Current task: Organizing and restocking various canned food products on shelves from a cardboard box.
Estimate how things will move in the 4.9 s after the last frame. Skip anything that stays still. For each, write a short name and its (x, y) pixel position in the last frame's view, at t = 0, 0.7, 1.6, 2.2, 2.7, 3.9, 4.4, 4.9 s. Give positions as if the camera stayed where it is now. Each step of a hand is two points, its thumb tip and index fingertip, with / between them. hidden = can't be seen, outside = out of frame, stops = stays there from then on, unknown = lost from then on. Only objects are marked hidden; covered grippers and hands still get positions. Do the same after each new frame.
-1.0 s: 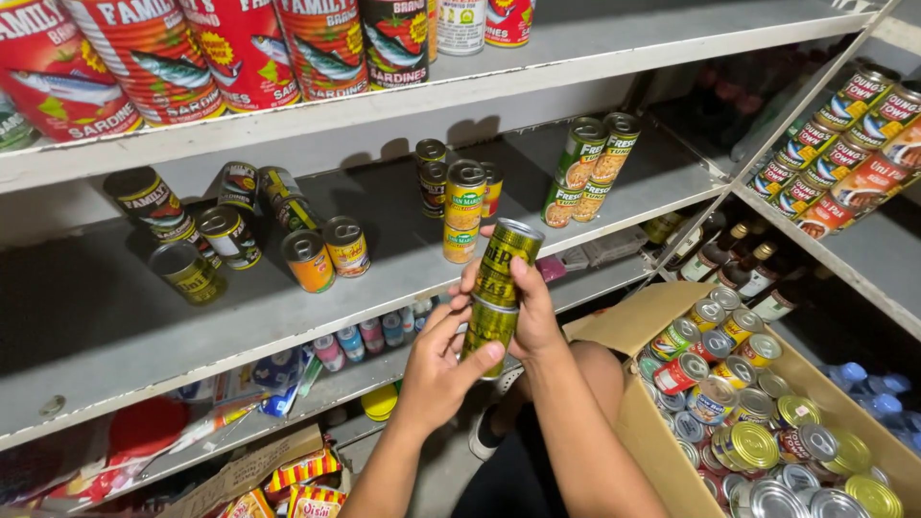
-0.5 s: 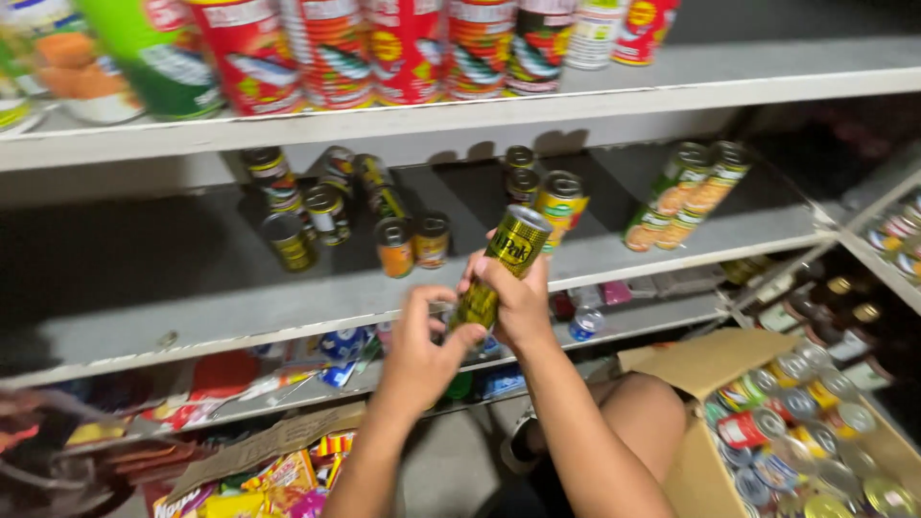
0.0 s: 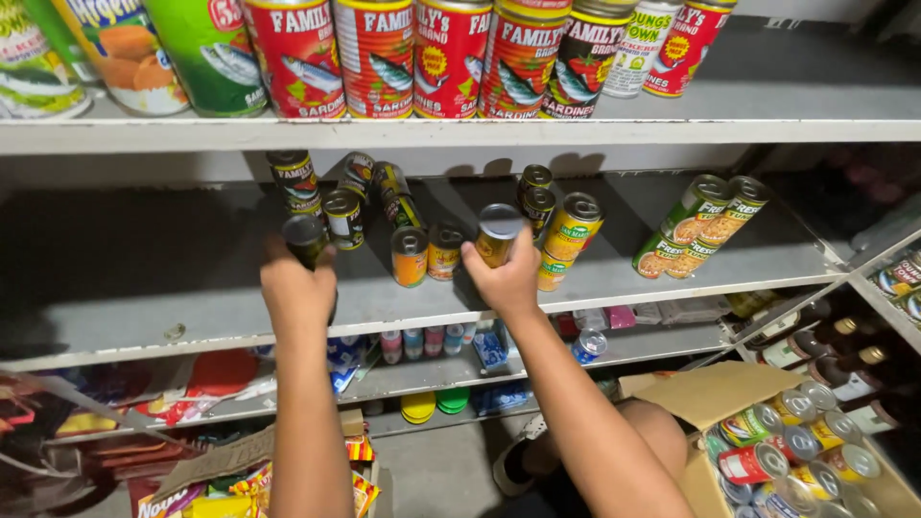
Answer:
gold Uni-Pak can: (497, 236) (588, 338) outside outside outside outside outside outside
gold Uni-Pak can: (476, 285) (491, 261) hidden hidden hidden hidden hidden hidden
gold Uni-Pak can: (307, 242) (540, 298) outside outside outside outside outside outside
left hand: (332, 249)/(291, 242) (538, 308)/(520, 280) outside outside outside outside outside outside
right hand: (467, 241)/(495, 218) (570, 352)/(591, 302) outside outside outside outside outside outside

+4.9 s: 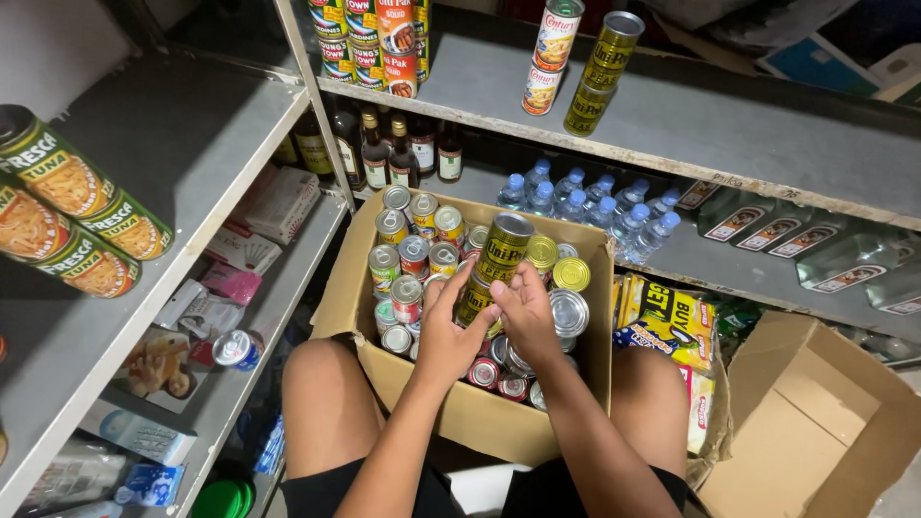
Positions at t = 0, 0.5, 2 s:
gold Uni-Pak can: (478, 301) (476, 302) (431, 55)
gold Uni-Pak can: (504, 248) (500, 250) (434, 2)
left hand: (497, 312)/(471, 259) (494, 313)/(469, 263) (439, 108)/(408, 55)
right hand: (498, 285)/(497, 268) (492, 290)/(488, 265) (427, 44)/(435, 26)

